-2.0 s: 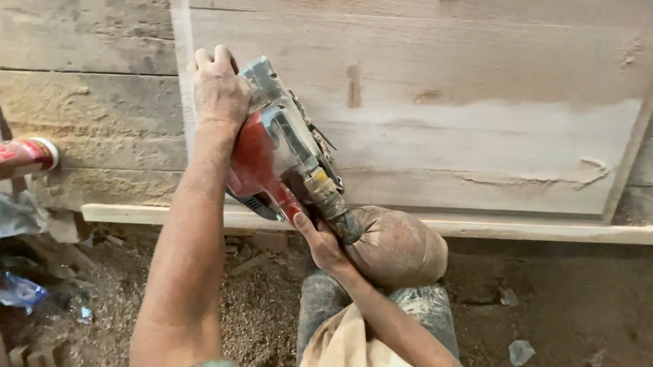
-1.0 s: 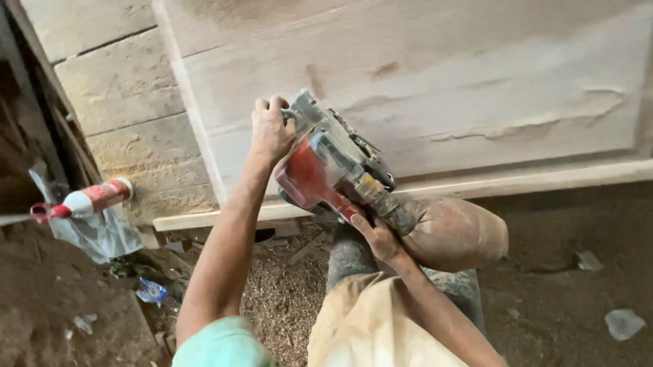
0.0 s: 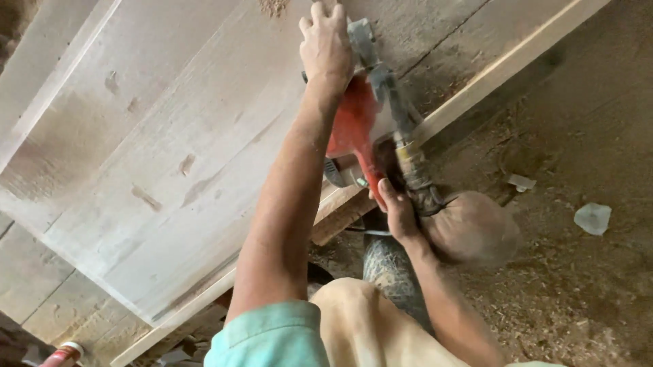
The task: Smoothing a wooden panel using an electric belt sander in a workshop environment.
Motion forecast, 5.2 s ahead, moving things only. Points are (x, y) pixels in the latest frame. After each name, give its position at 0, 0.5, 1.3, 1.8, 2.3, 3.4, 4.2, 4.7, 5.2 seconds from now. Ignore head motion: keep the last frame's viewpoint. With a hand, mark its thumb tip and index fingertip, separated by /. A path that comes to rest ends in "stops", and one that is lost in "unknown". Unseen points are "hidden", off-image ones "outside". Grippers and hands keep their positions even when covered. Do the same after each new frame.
red and grey belt sander with dust bag: (369, 124) (232, 227) (96, 308) (113, 237) (132, 221) (146, 224) (319, 86) (199, 182) (118, 274)
left hand: (332, 40)/(340, 19) (179, 191)/(164, 186) (50, 292)/(45, 292) (55, 206)/(58, 201) (94, 170)/(102, 172) (80, 198)/(70, 185) (263, 14)/outside (144, 147)/(126, 141) (74, 271)/(61, 271)
right hand: (384, 182)/(371, 198) (263, 266)/(267, 263) (98, 342)/(117, 333) (144, 273)/(164, 281) (139, 273)/(158, 270) (158, 264)/(165, 241) (343, 140)/(332, 148) (205, 220)/(207, 203) (108, 314)/(130, 288)

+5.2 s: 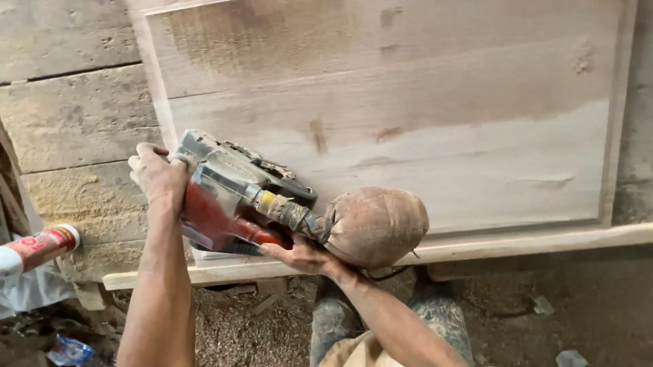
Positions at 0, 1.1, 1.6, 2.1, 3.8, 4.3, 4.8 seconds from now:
red and grey belt sander with dust bag: (243, 199) (400, 139) (580, 108) (647, 75) (296, 90) (496, 47) outside
left hand: (176, 162)/(164, 154) (338, 73)/(338, 60) (549, 15)/outside unknown
right hand: (255, 245)/(261, 223) (429, 181)/(411, 171) (621, 168)/(567, 178) (632, 132)/(595, 154) (315, 132)/(310, 136) (517, 93)/(483, 117) outside/(641, 76)

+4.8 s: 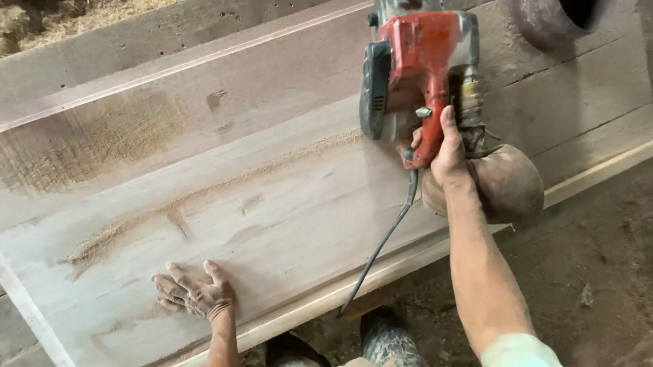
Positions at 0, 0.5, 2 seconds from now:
red and grey belt sander with dust bag: (428, 82) (383, 82) outside
left hand: (206, 264)/(167, 265) (210, 263)/(168, 265) outside
right hand: (451, 109)/(419, 123) (403, 108)/(379, 121) outside

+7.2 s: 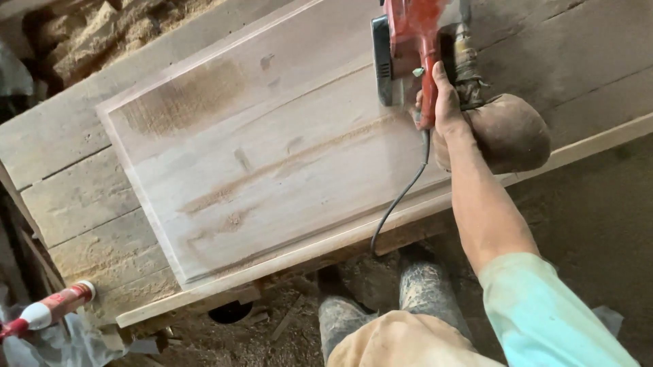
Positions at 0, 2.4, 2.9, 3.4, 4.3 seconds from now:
red and grey belt sander with dust bag: (426, 43) (286, 98) (423, 56) (413, 84) (163, 199)
right hand: (440, 61)/(419, 83) (297, 111)/(305, 135) (439, 77)/(424, 102) (427, 106)/(408, 127) (177, 221)/(195, 231)

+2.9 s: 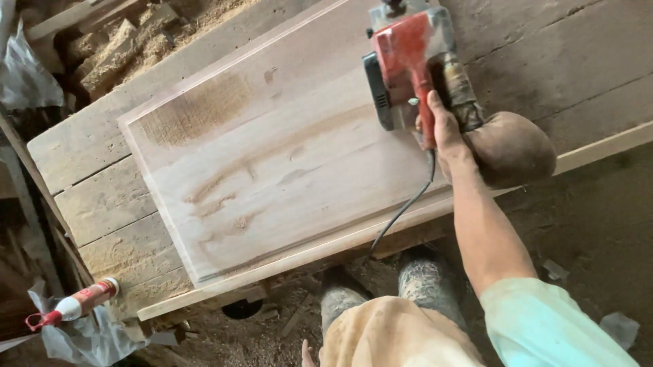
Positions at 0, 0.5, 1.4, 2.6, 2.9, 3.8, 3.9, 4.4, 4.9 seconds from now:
red and grey belt sander with dust bag: (416, 73) (406, 100) (177, 208) (267, 172) (327, 144) (210, 191) (204, 199) (242, 171) (305, 164)
right hand: (431, 93)/(419, 116) (419, 122)/(403, 140) (189, 228)/(206, 237) (290, 188)/(295, 212) (345, 164)/(353, 190) (222, 211)/(230, 223) (222, 215)/(227, 212) (268, 185)/(275, 205) (325, 187)/(324, 209)

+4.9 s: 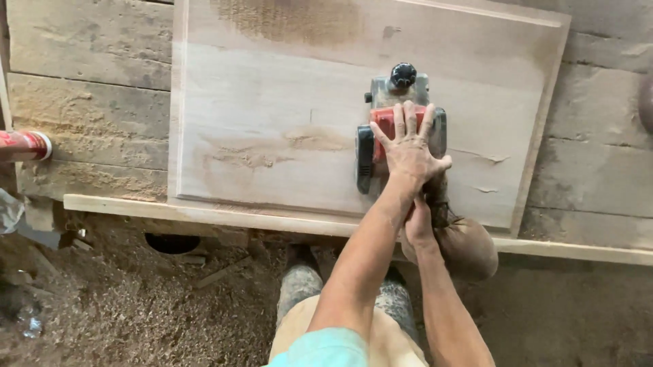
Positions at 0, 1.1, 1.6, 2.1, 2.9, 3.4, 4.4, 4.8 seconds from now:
red and grey belt sander with dust bag: (405, 143) (335, 137) (426, 135) (329, 126) (201, 160) (360, 164) (254, 162) (205, 150)
left hand: (448, 162)/(431, 109) (375, 138)/(339, 88) (468, 151)/(455, 99) (367, 134)/(342, 79) (231, 148)/(171, 113) (401, 167)/(368, 119) (290, 160)/(244, 117) (233, 144)/(175, 106)
right hand: (417, 176)/(401, 195) (349, 169)/(343, 182) (414, 169)/(406, 181) (334, 160)/(328, 185) (209, 178)/(212, 181) (373, 195)/(372, 223) (272, 188)/(271, 203) (214, 170)/(214, 176)

